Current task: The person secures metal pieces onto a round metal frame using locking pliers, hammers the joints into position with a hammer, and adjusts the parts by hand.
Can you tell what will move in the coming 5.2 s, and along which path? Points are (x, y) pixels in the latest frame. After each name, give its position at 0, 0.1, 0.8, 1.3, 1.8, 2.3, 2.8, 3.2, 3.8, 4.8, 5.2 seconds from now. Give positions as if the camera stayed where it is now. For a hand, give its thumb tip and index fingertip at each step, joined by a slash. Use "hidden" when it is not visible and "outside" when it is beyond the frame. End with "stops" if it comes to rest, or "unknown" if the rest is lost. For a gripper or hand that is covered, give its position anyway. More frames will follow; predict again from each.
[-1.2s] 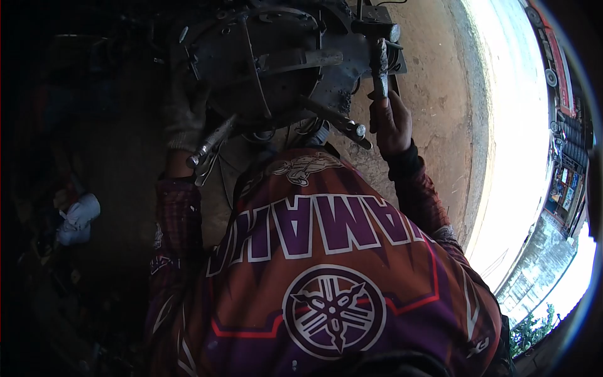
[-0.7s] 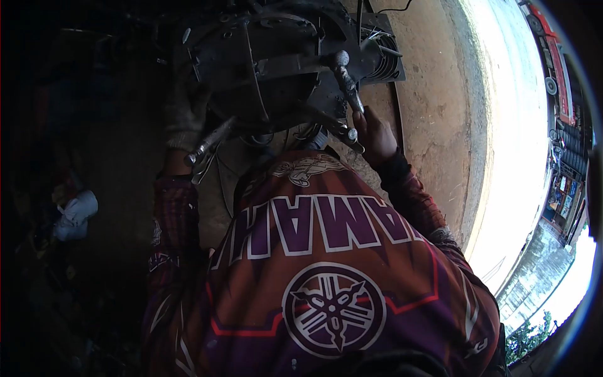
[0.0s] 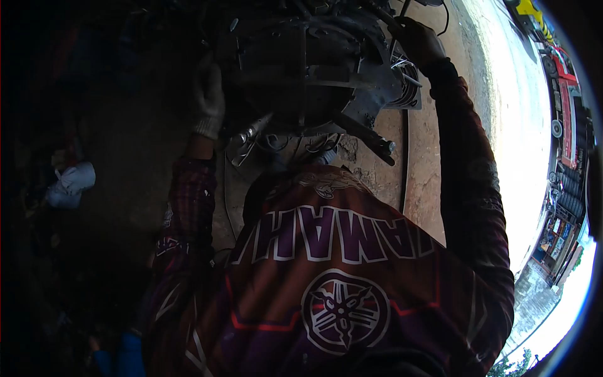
flat metal strip: (332, 74) (332, 74) (332, 74) (326, 80) (300, 76) (250, 86) (243, 85) (245, 81) (252, 82) (254, 81) (259, 82)
left hand: (225, 72)/(215, 57) (207, 74)/(202, 62) (205, 105)/(194, 91) (237, 102)/(219, 84) (234, 100)/(221, 89) (185, 117)/(170, 107) (187, 115)/(174, 106) (188, 124)/(175, 109) (224, 137)/(199, 111) (226, 121)/(210, 97) (226, 118)/(221, 99)
right hand: (391, 31)/(393, 20) (383, 18)/(383, 7) (338, 3)/outside (368, 72)/(359, 55) (347, 77)/(332, 65) (247, 68)/(236, 55) (275, 88)/(251, 76) (280, 72)/(267, 69) (273, 75)/(265, 69) (288, 66)/(266, 68) (300, 70)/(281, 72)

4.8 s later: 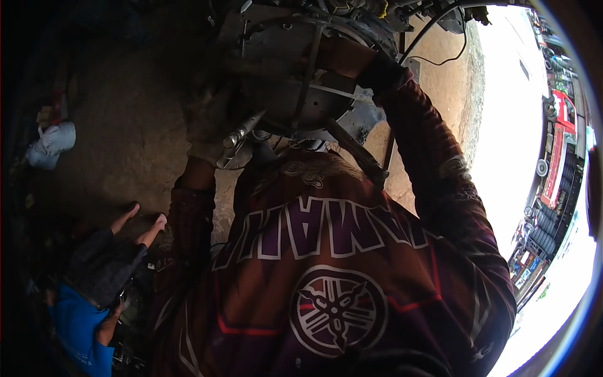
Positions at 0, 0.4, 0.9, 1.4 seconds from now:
right hand: (317, 64)/(295, 61) (328, 71)/(309, 68) (328, 68)/(314, 65) (327, 62)/(309, 63)

